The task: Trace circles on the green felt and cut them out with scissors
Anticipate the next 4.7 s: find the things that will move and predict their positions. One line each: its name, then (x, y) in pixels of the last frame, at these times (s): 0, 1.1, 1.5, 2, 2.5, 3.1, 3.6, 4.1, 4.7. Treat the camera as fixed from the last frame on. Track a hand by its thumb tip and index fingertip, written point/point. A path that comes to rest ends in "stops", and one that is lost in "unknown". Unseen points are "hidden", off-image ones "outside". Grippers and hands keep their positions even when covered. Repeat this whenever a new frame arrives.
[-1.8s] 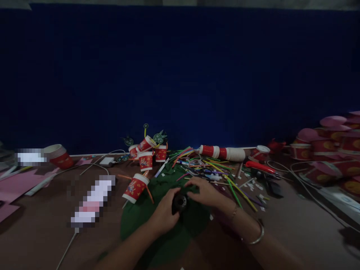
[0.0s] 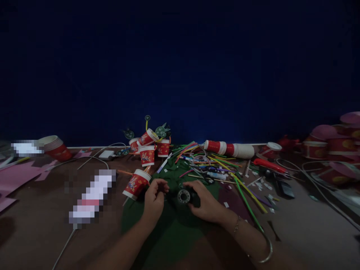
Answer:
white marker: (163, 165) (163, 165) (163, 165) (163, 165) (163, 165) (163, 165) (164, 150) (173, 158) (179, 159)
left hand: (162, 194)/(166, 185) (180, 202)/(180, 183) (179, 203)/(181, 185) (186, 221)/(193, 199) (180, 217)/(187, 198) (181, 218)/(187, 198) (186, 217)/(189, 200) (186, 219)/(190, 200) (186, 218)/(191, 198)
right hand: (193, 204)/(184, 185) (201, 193)/(194, 180) (210, 183)/(207, 176) (222, 160)/(219, 158) (216, 163)/(212, 163) (172, 168)/(168, 169) (163, 151)/(159, 149) (175, 159)/(175, 162) (181, 162)/(181, 161)

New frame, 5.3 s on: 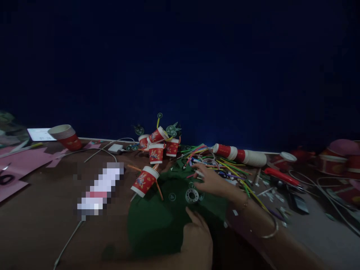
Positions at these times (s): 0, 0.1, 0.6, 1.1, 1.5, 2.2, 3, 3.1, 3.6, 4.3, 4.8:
small tape roll: (192, 196) (192, 194) (197, 182) (194, 196) stops
white marker with purple end: hidden hidden hidden hidden hidden (216, 184) (209, 174) (206, 175) (210, 182) (209, 188) (209, 188)
left hand: (196, 231)/(196, 213) (196, 230)/(196, 212) (194, 235)/(196, 215) (195, 235)/(196, 215) (194, 236)/(196, 215) (194, 227)/(195, 214) (192, 222)/(197, 200) stops
right hand: (195, 183)/(191, 166) (197, 196)/(188, 176) (199, 187)/(197, 166) (199, 203)/(188, 178) (199, 203)/(188, 179) (210, 172)/(205, 163) (209, 169)/(204, 173) (208, 169)/(200, 174) (195, 178)/(189, 178) (197, 181)/(191, 180) (197, 181)/(191, 181)

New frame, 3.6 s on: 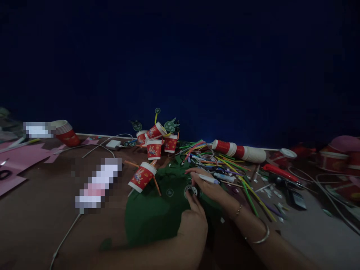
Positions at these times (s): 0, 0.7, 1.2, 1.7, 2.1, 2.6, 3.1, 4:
white marker with purple end: (207, 178) (207, 184) (207, 184) (207, 185) (210, 180) (183, 180) (175, 184) (175, 174)
left hand: (191, 216)/(195, 196) (191, 216)/(196, 196) (192, 217)/(195, 198) (192, 216)/(194, 199) (193, 216)/(194, 200) (193, 225)/(196, 217) (197, 223)/(197, 215) (193, 216)/(194, 202)
right hand: (192, 174)/(186, 175) (194, 177)/(189, 176) (194, 177)/(189, 177) (194, 178)/(189, 177) (195, 173)/(188, 175) (178, 189)/(183, 189) (177, 193)/(180, 192) (176, 183)/(179, 182)

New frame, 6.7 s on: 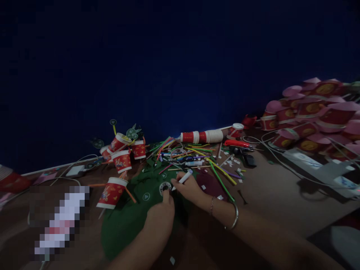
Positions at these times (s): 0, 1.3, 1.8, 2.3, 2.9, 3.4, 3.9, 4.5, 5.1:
white marker with purple end: (183, 179) (176, 191) (196, 189) (178, 207) (177, 210) (186, 196) (189, 182) (185, 156) (180, 161)
left hand: (161, 209)/(169, 197) (165, 190)/(162, 192) (170, 192)/(164, 192) (171, 191)/(164, 192) (171, 191)/(163, 193) (171, 192)/(163, 194) (171, 191)/(162, 194) (160, 165)/(164, 159) (155, 164)/(159, 161)
right hand: (173, 180)/(178, 185) (170, 196)/(163, 184) (184, 184)/(179, 185) (171, 206)/(170, 205) (172, 206)/(170, 207) (179, 200)/(180, 199) (181, 184)/(185, 184) (176, 152)/(176, 154) (173, 159)/(173, 161)

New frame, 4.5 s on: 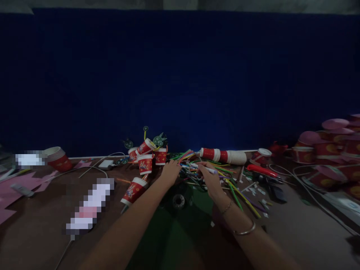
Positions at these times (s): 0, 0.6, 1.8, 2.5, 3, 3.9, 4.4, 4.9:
small tape roll: (178, 201) (178, 201) (171, 194) stops
white marker with purple end: (207, 170) (200, 174) (200, 177) (194, 194) (199, 183) (198, 189) (196, 195) (195, 197)
left hand: (179, 174)/(183, 168) (175, 171)/(178, 169) (172, 197)/(173, 191) (197, 230)/(196, 227) (199, 231)/(196, 230) (202, 234)/(198, 233) stops
right hand: (199, 164)/(198, 166) (194, 170)/(193, 172) (193, 171)/(189, 171) (186, 192)/(182, 190) (194, 181)/(189, 177) (190, 186)/(193, 191) (186, 193)/(192, 196) (185, 197)/(190, 199)

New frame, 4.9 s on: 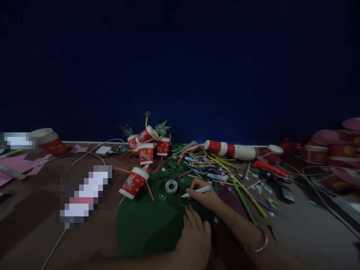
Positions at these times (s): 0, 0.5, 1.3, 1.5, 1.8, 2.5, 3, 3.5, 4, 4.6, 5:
white marker with purple end: (197, 191) (201, 185) (198, 191) (198, 191) (202, 185) (205, 173) (213, 168) (206, 170) (213, 165) (215, 165) (202, 185)
green felt sheet: (159, 215) (159, 215) (159, 215) (159, 215) (159, 215) (159, 215) (159, 215) (159, 215) (159, 215) (158, 216) (158, 223)
dark scissors: hidden hidden hidden hidden hidden hidden hidden hidden (214, 171) (214, 172) (203, 195)
left hand: (203, 228)/(198, 226) (203, 229)/(198, 226) (203, 229)/(198, 226) (203, 228)/(198, 226) (203, 229)/(198, 226) (203, 230)/(198, 226) (202, 230)/(197, 225) (203, 231)/(197, 226) (204, 231)/(198, 225) (202, 232)/(197, 226) (207, 238)/(200, 230)
right hand: (187, 190)/(192, 193) (192, 181)/(198, 187) (188, 189)/(193, 191) (187, 189)/(193, 191) (195, 178)/(192, 184) (205, 181)/(200, 167) (213, 174)/(208, 162) (206, 177)/(201, 166) (212, 170)/(208, 161) (214, 171)/(209, 162) (206, 190)/(200, 185)

